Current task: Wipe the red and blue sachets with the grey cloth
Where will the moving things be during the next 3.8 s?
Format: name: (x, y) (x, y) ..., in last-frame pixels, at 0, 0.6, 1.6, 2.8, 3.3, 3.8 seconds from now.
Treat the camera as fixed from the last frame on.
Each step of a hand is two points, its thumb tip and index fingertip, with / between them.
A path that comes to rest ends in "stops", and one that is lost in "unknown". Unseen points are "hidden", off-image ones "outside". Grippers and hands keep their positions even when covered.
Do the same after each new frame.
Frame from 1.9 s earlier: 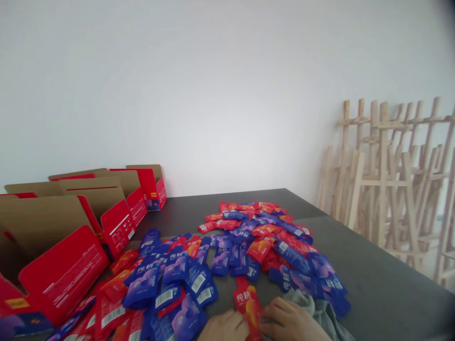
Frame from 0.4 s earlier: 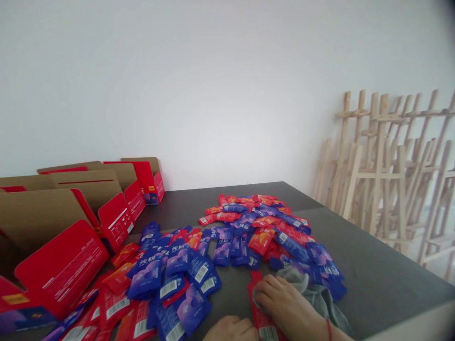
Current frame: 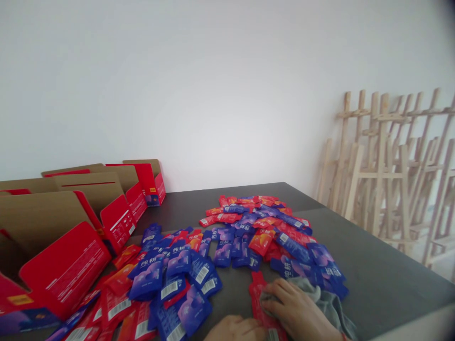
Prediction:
grey cloth: (316, 301) (325, 309) (305, 286) (311, 293) (316, 297) (317, 309)
red sachet: (262, 309) (261, 306) hidden (176, 257) stops
blue sachet: (223, 249) (223, 249) (223, 249) (246, 290) (258, 300) (260, 296)
right hand: (271, 311)/(262, 309) (273, 320)/(264, 321) (279, 294)/(260, 279) (280, 294)/(260, 279) (269, 295)/(254, 294) outside/(265, 336)

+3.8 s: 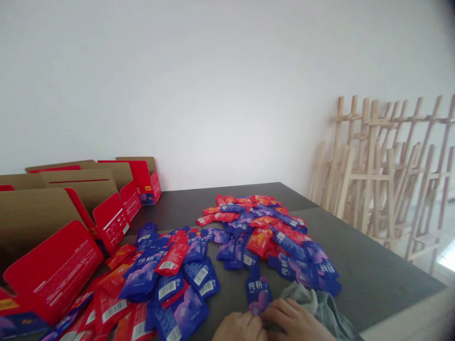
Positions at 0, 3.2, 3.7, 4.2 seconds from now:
grey cloth: (313, 305) (307, 306) (302, 283) (302, 284)
blue sachet: (258, 295) (249, 298) (205, 288) (161, 277)
right hand: (265, 340)/(263, 334) (253, 326)/(249, 323) (266, 280)/(248, 270) (262, 281)/(247, 273)

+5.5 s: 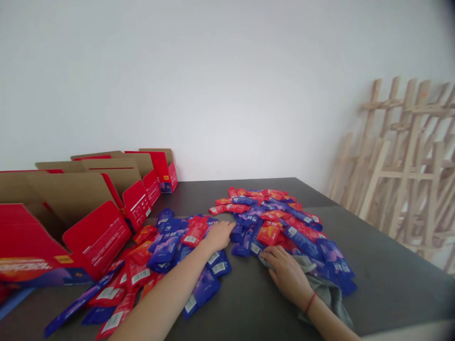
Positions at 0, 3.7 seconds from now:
grey cloth: (313, 282) (304, 272)
blue sachet: (232, 228) (235, 262)
left hand: (227, 237)/(237, 226) (218, 266)/(219, 277)

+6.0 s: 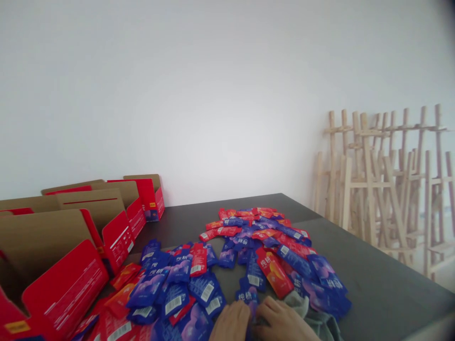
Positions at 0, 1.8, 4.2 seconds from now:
grey cloth: (309, 314) (295, 293) (301, 300)
blue sachet: (247, 303) (246, 295) (244, 320)
right hand: (256, 335)/(255, 329) (261, 290)/(249, 286) (274, 309)/(253, 295)

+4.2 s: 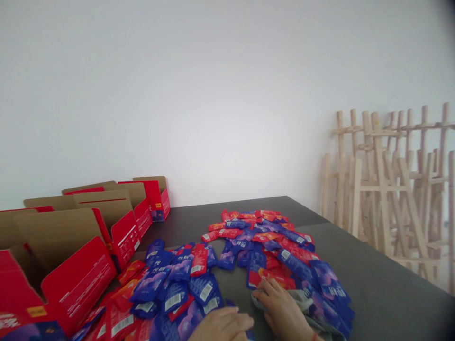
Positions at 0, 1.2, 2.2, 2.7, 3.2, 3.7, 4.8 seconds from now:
grey cloth: (300, 305) hidden (278, 318) (292, 315) (276, 307) (270, 311) (278, 300)
blue sachet: (238, 320) (169, 279) stops
red sachet: (274, 278) (256, 317) (249, 298) (253, 302) (252, 307) (257, 318) (257, 314)
left hand: (232, 322)/(243, 326) (240, 324)/(253, 303) outside/(250, 319) (246, 329)/(252, 318) unknown

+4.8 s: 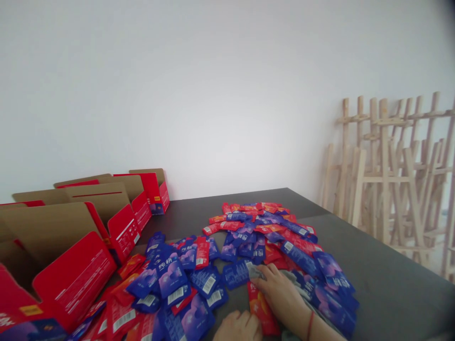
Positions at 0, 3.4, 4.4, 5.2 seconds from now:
grey cloth: (281, 292) (291, 298) (296, 295) (284, 292)
red sachet: (262, 307) (255, 309) (188, 252) (196, 256)
blue sachet: (237, 274) (237, 274) (237, 274) (250, 293)
left hand: (261, 325)/(254, 331) (245, 308)/(249, 306) (195, 272)/(196, 274) (274, 328)/(275, 325)
right hand: (267, 286)/(251, 282) (285, 304)/(262, 286) (283, 307)/(260, 286) (284, 297)/(264, 279)

